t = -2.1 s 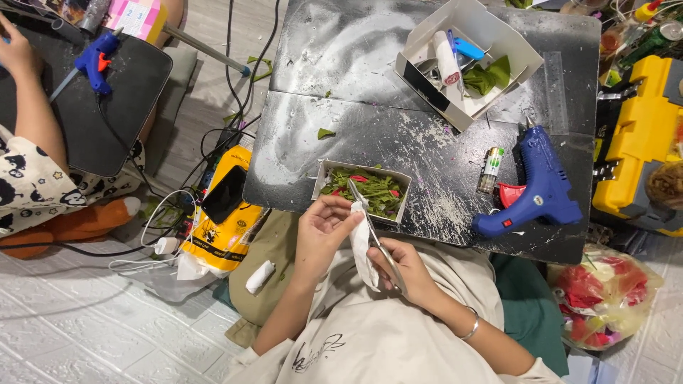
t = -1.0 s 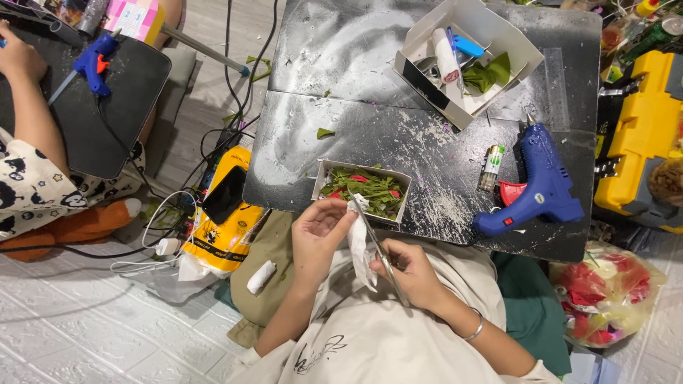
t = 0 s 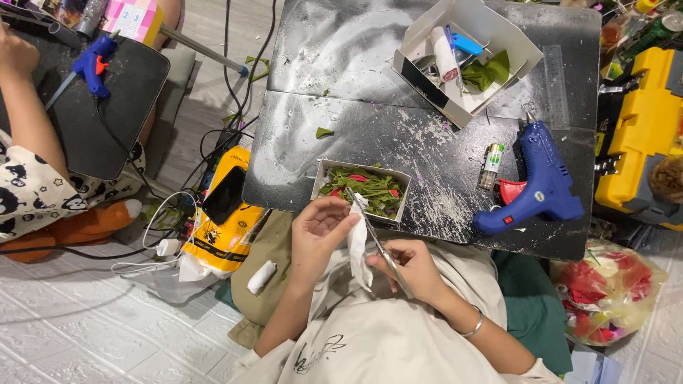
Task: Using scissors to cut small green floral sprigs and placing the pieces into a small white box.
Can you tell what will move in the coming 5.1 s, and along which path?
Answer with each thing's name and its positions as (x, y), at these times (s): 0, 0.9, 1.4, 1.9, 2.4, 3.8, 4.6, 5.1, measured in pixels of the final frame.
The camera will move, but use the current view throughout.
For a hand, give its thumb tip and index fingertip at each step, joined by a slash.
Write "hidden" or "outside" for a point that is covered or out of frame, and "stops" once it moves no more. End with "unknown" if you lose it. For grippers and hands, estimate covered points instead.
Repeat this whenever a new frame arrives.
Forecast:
white tissue piece: (357, 245) (361, 249) (351, 239) (351, 244) (351, 247) (349, 227) (347, 241) (345, 236)
left hand: (358, 218)/(347, 201) (366, 223)/(359, 209) (352, 214)/(342, 200) (352, 214)/(340, 204) (356, 216)/(337, 216) (352, 210)/(333, 192) (348, 210)/(343, 208) (347, 209)/(341, 207)
right hand: (367, 261)/(381, 271) (372, 250)/(374, 262) (375, 247)/(371, 261) (362, 264)/(369, 265) (368, 258)/(376, 263) (359, 256)/(372, 268) (355, 259)/(360, 267) (359, 251)/(359, 260)

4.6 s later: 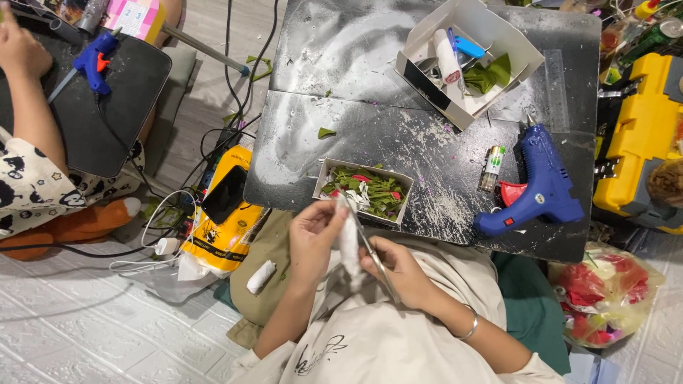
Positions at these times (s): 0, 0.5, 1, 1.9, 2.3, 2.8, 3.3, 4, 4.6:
metal scissors: (369, 247) (366, 235) (372, 242) (364, 240) (363, 236) (391, 328) (439, 314) (384, 246) (374, 238)
white tissue piece: (349, 240) (346, 235) (348, 237) (340, 238) (340, 238) (333, 211) (346, 222) (351, 227) (330, 226)
left hand: (350, 209)/(345, 208) (349, 208)/(343, 206) (349, 207)/(343, 205) (343, 207)/(336, 204) (346, 208)/(339, 205) (336, 215)/(335, 204) (342, 222)/(348, 214) (353, 222)/(335, 202) (337, 204)/(316, 194)
right hand: (357, 258)/(361, 266) (361, 250)/(360, 260) (364, 256)/(369, 269) (361, 252)/(365, 268) (357, 246)/(363, 265) outside/(400, 366) outside/(428, 358) (378, 277)/(384, 264) (369, 255)/(377, 265)

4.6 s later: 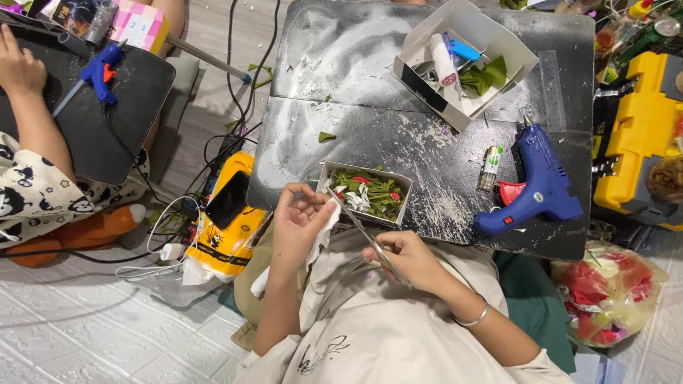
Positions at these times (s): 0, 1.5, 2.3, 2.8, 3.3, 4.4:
metal scissors: (369, 238) (372, 245) (375, 246) (377, 246) stops
white tissue piece: (326, 226) (332, 227) (338, 239) (337, 233) (342, 237) (343, 240)
left hand: (333, 204)/(312, 195) (341, 211)/(319, 195) (347, 226)/(329, 203) (344, 218)/(333, 198) (348, 221)/(334, 201) (357, 222)/(336, 204)
right hand: (365, 254)/(373, 264) (367, 258)/(368, 267) (368, 264)/(376, 271) (375, 264)/(363, 261) (374, 265)/(368, 263) (372, 258)/(377, 264)

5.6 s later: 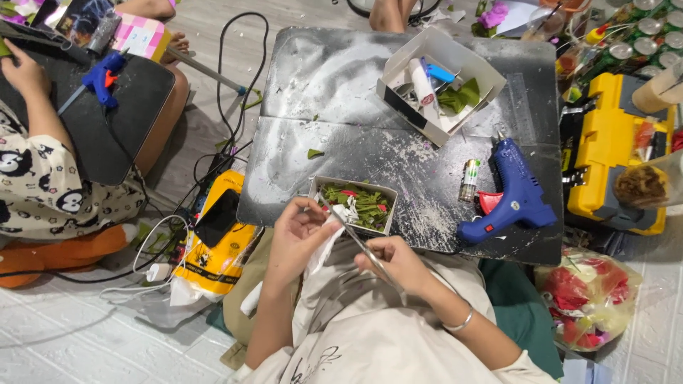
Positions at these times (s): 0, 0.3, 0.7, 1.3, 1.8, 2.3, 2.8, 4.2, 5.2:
white tissue piece: (326, 243) (318, 233) (325, 228) (326, 232) (327, 234) (331, 240) (329, 243) (322, 236) (324, 234)
left hand: (339, 228)/(320, 211) (331, 216)/(323, 209) (332, 218)/(314, 201) (332, 219)/(312, 211) (335, 222)/(316, 214) (338, 220)/(331, 212) (336, 222)/(332, 218) stops
right hand: (354, 258)/(364, 267) (355, 246)/(353, 262) (350, 265)/(348, 262) (357, 263)/(352, 273) (353, 267)/(361, 277) (353, 260)/(356, 271) (354, 266)/(364, 275) (354, 258)/(360, 276) (353, 249)/(356, 273)

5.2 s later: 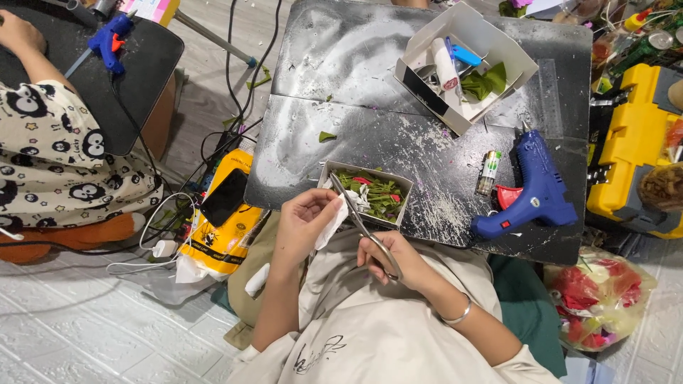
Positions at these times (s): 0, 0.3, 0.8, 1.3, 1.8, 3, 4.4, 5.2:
metal scissors: (363, 229) (361, 230) (368, 245) (369, 245) (365, 250) (369, 241) stops
white tissue piece: (332, 222) (326, 217) (335, 207) (339, 212) (336, 214) (345, 220) (346, 226) (340, 226)
left hand: (342, 205)/(339, 200) (328, 202)/(326, 192) (336, 207)/(309, 178) (340, 211)/(313, 184) (340, 214)/(314, 194) (346, 207)/(325, 200) (348, 205)/(346, 201) (351, 211)/(348, 204)
right hand: (362, 238)/(364, 263) (366, 235)/(357, 255) (351, 267)/(361, 257) (356, 257)/(363, 264) (354, 260)/(363, 270) (361, 253)/(369, 264) (351, 247)/(361, 262) (358, 247)/(366, 260)

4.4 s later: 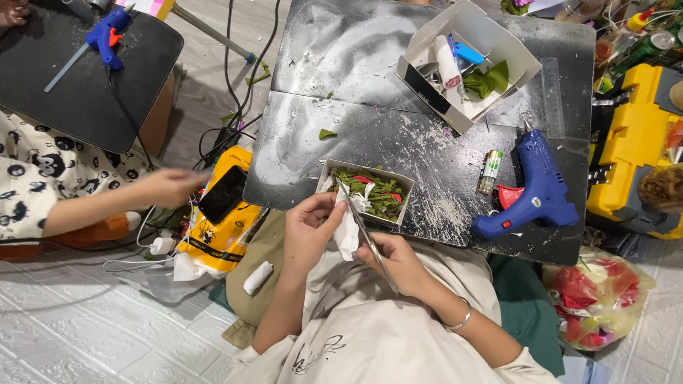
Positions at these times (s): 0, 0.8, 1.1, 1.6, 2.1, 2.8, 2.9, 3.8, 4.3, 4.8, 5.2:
metal scissors: (367, 238) (369, 240) (372, 235) (375, 235) (376, 231) (382, 235) (380, 238) (376, 247) (377, 239) (381, 235) (381, 230)
white tissue piece: (346, 226) (340, 226) (343, 234) (334, 225) (335, 223) (324, 214) (330, 216) (348, 230) (353, 233) (348, 210) (352, 212)
left hand: (348, 205)/(346, 201) (351, 211)/(348, 203) (352, 214)/(350, 206) (343, 209)/(342, 203) (344, 211)/(345, 205) (326, 208)/(319, 191) (331, 210)/(324, 192) (348, 220)/(338, 206) (358, 213)/(345, 202) (356, 201)/(349, 191) (360, 199)/(348, 186)
right hand: (351, 247)/(361, 262) (358, 248)/(365, 260) (363, 252)/(368, 258) (369, 248)/(371, 262) (371, 244)/(371, 256) (372, 272)/(390, 238) (368, 272)/(388, 236) (372, 269)/(374, 271) (364, 249)/(371, 256) (371, 250)/(369, 245) (373, 247)/(381, 253)

